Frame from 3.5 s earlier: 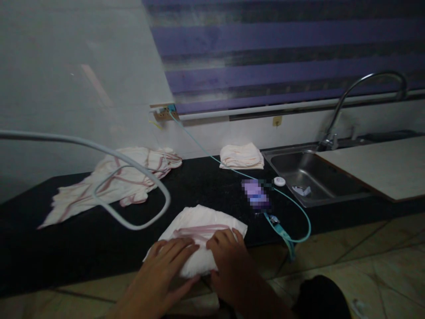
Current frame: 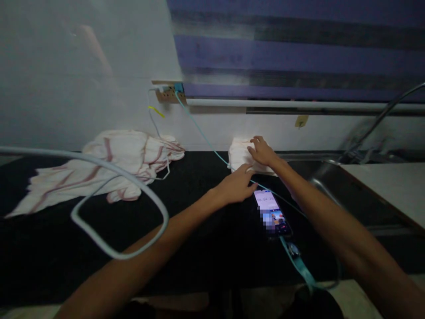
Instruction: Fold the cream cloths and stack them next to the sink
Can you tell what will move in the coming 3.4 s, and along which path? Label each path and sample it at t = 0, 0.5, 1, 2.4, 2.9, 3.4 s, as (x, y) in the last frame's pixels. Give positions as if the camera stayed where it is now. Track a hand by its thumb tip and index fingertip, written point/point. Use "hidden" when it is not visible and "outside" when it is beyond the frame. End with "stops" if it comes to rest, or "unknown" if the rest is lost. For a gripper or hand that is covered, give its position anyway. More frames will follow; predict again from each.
left hand: (257, 184)/(259, 172) (223, 200)/(222, 192) unknown
right hand: (251, 148)/(252, 144) (236, 230)/(237, 208) (211, 189)/(210, 187) (218, 195)/(219, 188) (215, 195)/(215, 188) (215, 196)/(214, 188)

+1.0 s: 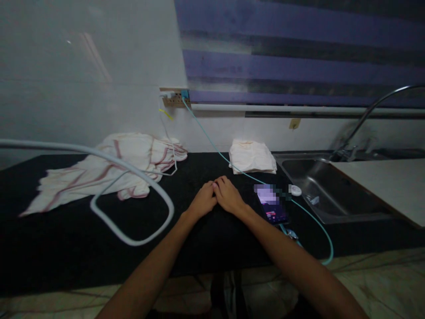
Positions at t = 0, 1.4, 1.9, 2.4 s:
right hand: (214, 185)/(213, 184) (221, 190)/(222, 185) (217, 192)/(217, 185) (217, 193)/(216, 186)

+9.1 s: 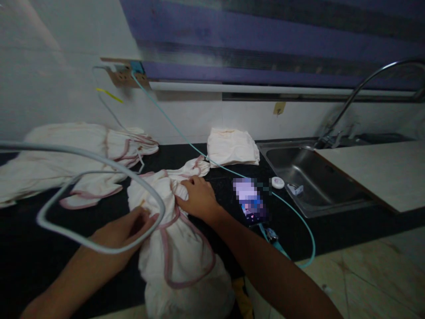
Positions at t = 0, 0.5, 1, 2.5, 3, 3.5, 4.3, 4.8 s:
cream cloth with pink trim: (178, 232) (183, 226) (182, 225) (187, 232) (184, 236) (184, 236) (190, 233) (172, 228)
left hand: (158, 217)/(146, 224) (183, 176)/(184, 177) (165, 167)/(169, 168) (186, 185)/(188, 175) unknown
right hand: (175, 197)/(180, 186) (193, 184)/(192, 173) (194, 178)/(193, 171) (187, 179)/(185, 179) (185, 183)/(189, 193) (184, 184)/(190, 196) (208, 165)/(205, 171) (182, 180)/(188, 176)

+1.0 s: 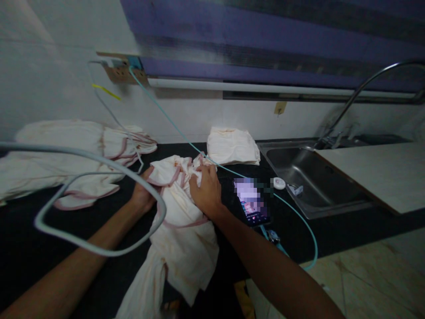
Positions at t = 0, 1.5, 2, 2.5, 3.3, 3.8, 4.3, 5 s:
cream cloth with pink trim: (183, 226) (187, 233) (185, 237) (184, 237) (191, 235) (172, 229) (172, 228) (181, 228)
left hand: (165, 167)/(169, 167) (187, 185)/(189, 174) unknown
right hand: (195, 178)/(194, 171) (188, 179)/(185, 179) (185, 183)/(190, 194) (185, 184)/(190, 196) (209, 164)/(207, 171) (183, 180)/(189, 175) (185, 177)/(191, 180) (206, 167)/(208, 167)

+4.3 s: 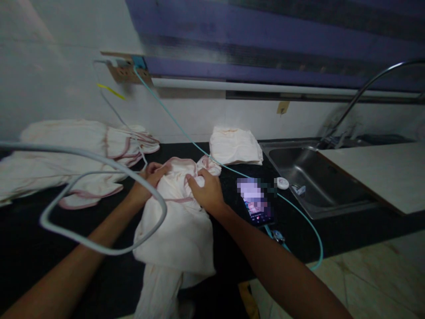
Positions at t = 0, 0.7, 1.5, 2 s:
cream cloth with pink trim: (177, 227) (185, 228) (167, 212) (178, 221)
left hand: (173, 167)/(167, 170) (188, 170)/(187, 184) unknown
right hand: (189, 177)/(195, 180) (210, 166)/(212, 166) (187, 190)/(184, 183) (195, 182)/(192, 176)

